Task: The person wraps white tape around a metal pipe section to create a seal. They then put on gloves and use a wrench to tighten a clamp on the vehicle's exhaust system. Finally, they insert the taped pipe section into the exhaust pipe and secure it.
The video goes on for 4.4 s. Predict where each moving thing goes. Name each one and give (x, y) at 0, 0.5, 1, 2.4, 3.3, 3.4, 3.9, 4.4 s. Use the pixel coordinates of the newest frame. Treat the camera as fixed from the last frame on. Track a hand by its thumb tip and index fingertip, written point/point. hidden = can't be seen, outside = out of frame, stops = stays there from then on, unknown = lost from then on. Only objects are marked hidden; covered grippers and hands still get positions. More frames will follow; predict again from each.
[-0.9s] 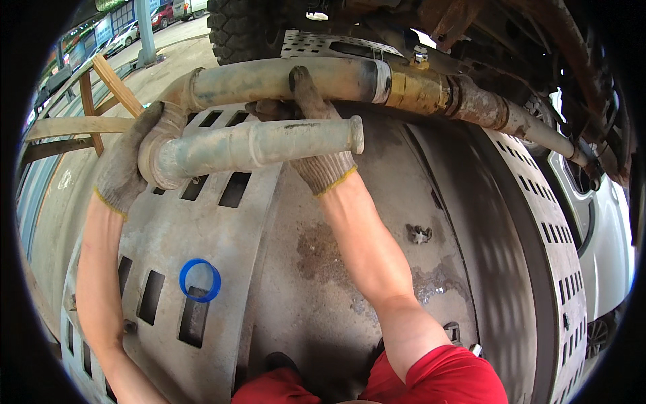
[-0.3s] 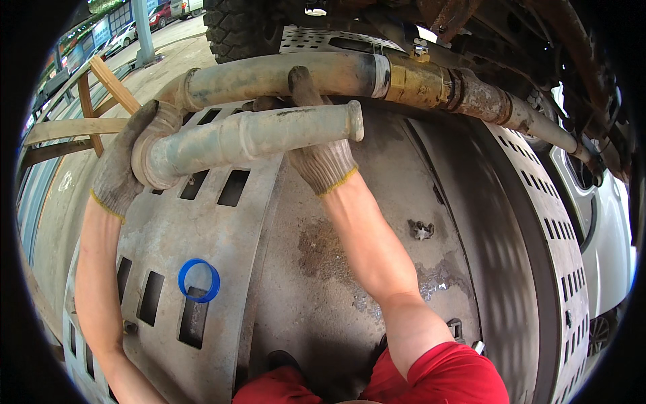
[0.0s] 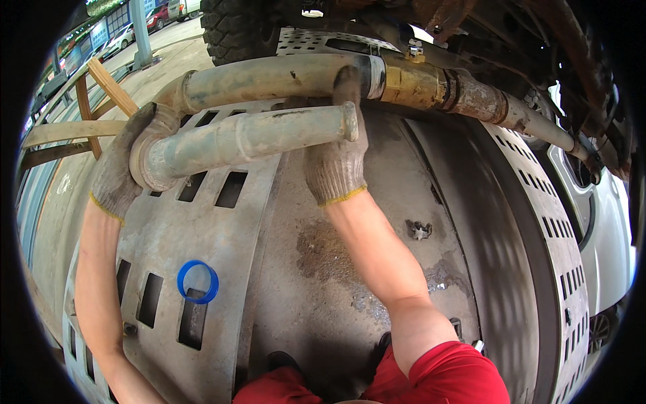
left hand: (145, 107)/(164, 106) (144, 106)/(162, 106) (149, 116)/(163, 113) (173, 139)/(166, 116) (184, 140)/(174, 111) (185, 141)/(173, 111) (191, 136)/(174, 106) (155, 85)/(188, 121)
right hand: (346, 80)/(324, 81) (375, 83)/(348, 79) (376, 90)/(342, 80) (373, 99)/(340, 82) (383, 106)/(370, 101) (382, 104)/(369, 100) (334, 65)/(322, 58) (329, 60)/(323, 53)

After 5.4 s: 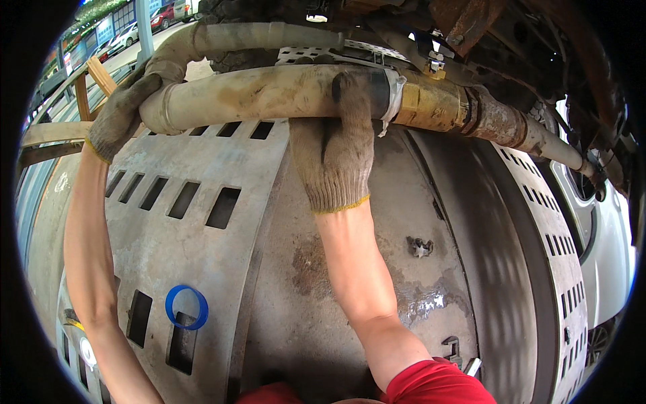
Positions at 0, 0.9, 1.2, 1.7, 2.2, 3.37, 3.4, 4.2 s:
U-shaped metal pipe section with taped end: (242, 94) (224, 105) (233, 101) (230, 90) (230, 92) (232, 95) (231, 95) (221, 100)
left hand: (153, 74)/(166, 61) (148, 123)/(100, 76) (93, 74)/(140, 95) (132, 156)/(148, 131) (159, 171)/(145, 113) (140, 120)/(165, 141) (137, 115)/(170, 151) (144, 90)/(159, 81)
right hand: (343, 85)/(338, 64) (331, 70)/(342, 58) (334, 75)/(337, 61) (323, 80)/(329, 64) (328, 84)/(316, 69) (324, 76)/(323, 65) (320, 78)/(322, 66) (313, 73)/(311, 61)

